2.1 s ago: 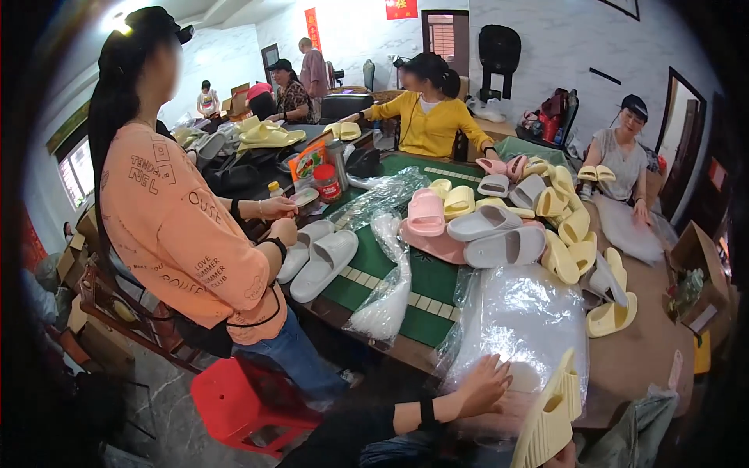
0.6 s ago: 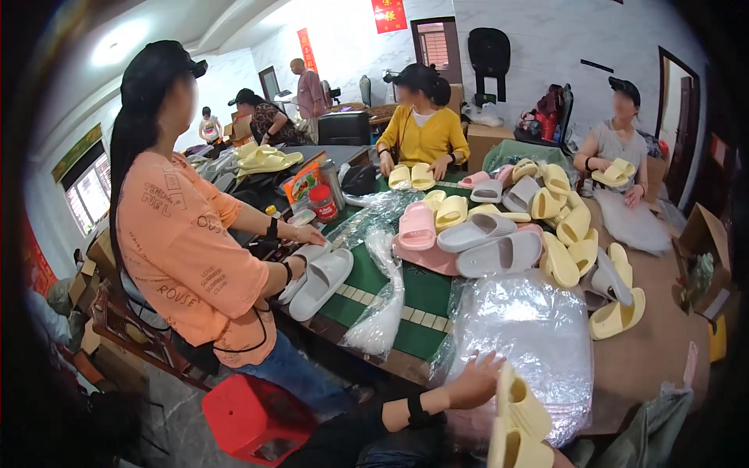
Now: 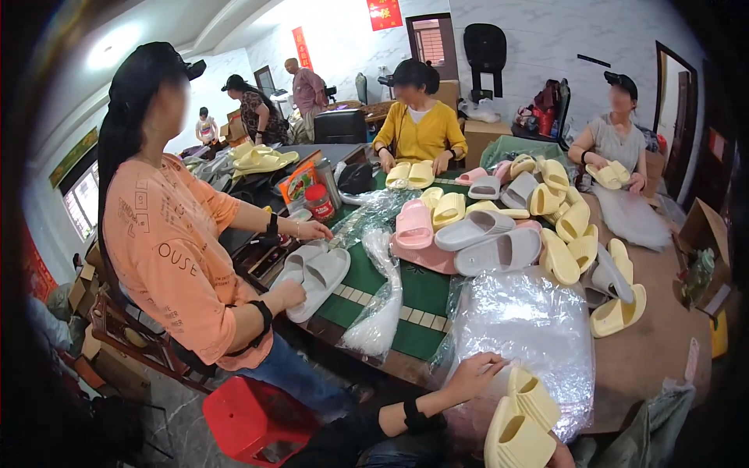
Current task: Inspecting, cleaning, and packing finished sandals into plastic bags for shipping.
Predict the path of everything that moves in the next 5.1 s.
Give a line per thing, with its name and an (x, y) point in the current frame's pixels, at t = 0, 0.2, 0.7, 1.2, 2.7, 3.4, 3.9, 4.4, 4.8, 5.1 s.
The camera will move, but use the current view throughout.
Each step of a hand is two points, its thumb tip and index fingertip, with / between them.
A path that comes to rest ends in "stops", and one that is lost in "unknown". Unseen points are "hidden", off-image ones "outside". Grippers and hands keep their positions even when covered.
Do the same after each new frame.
pair of pale yellow slide sandals: (523, 421) (532, 421) (540, 421) (551, 420) (592, 433) (588, 416) (588, 418) (600, 420) (546, 420) (501, 423)
clear plastic bag: (522, 342) (525, 342) (524, 341) (523, 341) (524, 356) (520, 356) (520, 354) (527, 347) stops
left hand: (501, 367)/(504, 360) (500, 364)/(506, 361) (506, 380)/(509, 378) (505, 371)/(507, 374) (486, 391)/(504, 383) (479, 367)/(482, 361) (451, 364)/(452, 358) (511, 412)/(512, 391) (486, 404)/(509, 386) (486, 395)/(506, 372)
right hand: (531, 464)/(534, 436) (539, 460)/(542, 434) (542, 461)/(547, 435) (545, 460)/(556, 433) (572, 456)/(584, 435) (577, 442)/(584, 424) (578, 448)/(586, 425) (586, 447)/(597, 426) outside/(547, 438) outside/(510, 441)

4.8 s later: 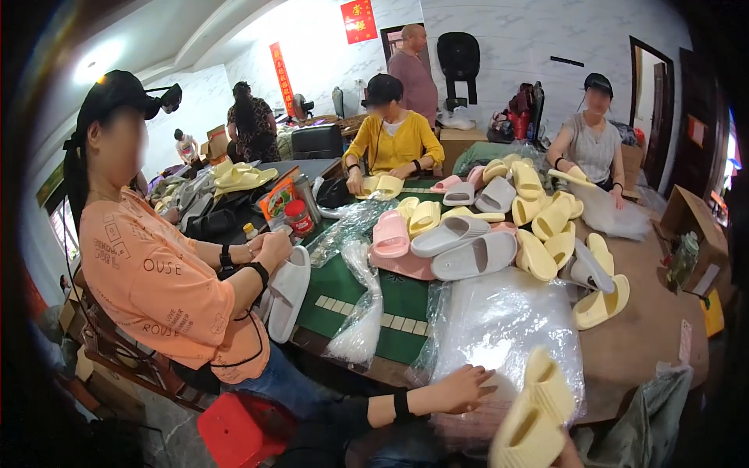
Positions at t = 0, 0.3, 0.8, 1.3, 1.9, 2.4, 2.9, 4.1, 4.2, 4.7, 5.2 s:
pair of pale yellow slide sandals: (535, 415) (490, 421) (491, 424) (487, 427) (502, 429) (494, 438) (521, 434) (520, 341) (518, 341) (528, 362) (579, 383)
clear plastic bag: (506, 342) (506, 342) (504, 345) (505, 346) (504, 345) (516, 347) (521, 349) (514, 354) (515, 352) (532, 366) (601, 382)
left hand: (474, 405)/(495, 385) (473, 395)/(491, 371) (471, 412)/(491, 383) (476, 396)/(490, 377) (479, 382)/(483, 372) (475, 377)/(482, 371) (488, 372)/(498, 355) (509, 437)/(533, 424) (507, 429)/(525, 416) (525, 432)/(541, 424) (485, 385)/(484, 351)
right hand: (534, 463)/(538, 432) outside/(500, 438) outside/(502, 439) outside/(495, 445) outside/(515, 432) outside/(508, 437) (523, 457)/(525, 439) (508, 357)/(520, 335) (506, 382)/(511, 356) (514, 436)/(522, 418) (660, 353)/(656, 351)

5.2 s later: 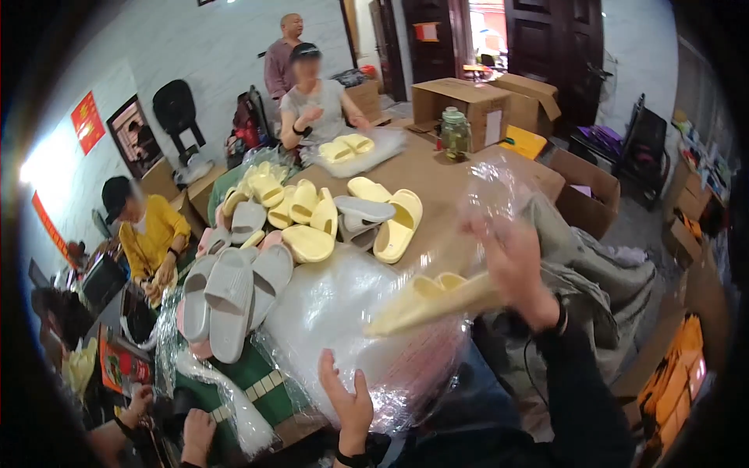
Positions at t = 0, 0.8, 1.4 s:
pair of pale yellow slide sandals: (435, 302) (480, 216) (484, 218)
clear plastic bag: (451, 287) (478, 221) (480, 219)
left hand: (360, 374)/(330, 354) (383, 381)/(374, 369) (380, 381)/(371, 365)
right hand: (477, 228)/(472, 228) (483, 247)/(494, 234) (378, 263)/(369, 251)

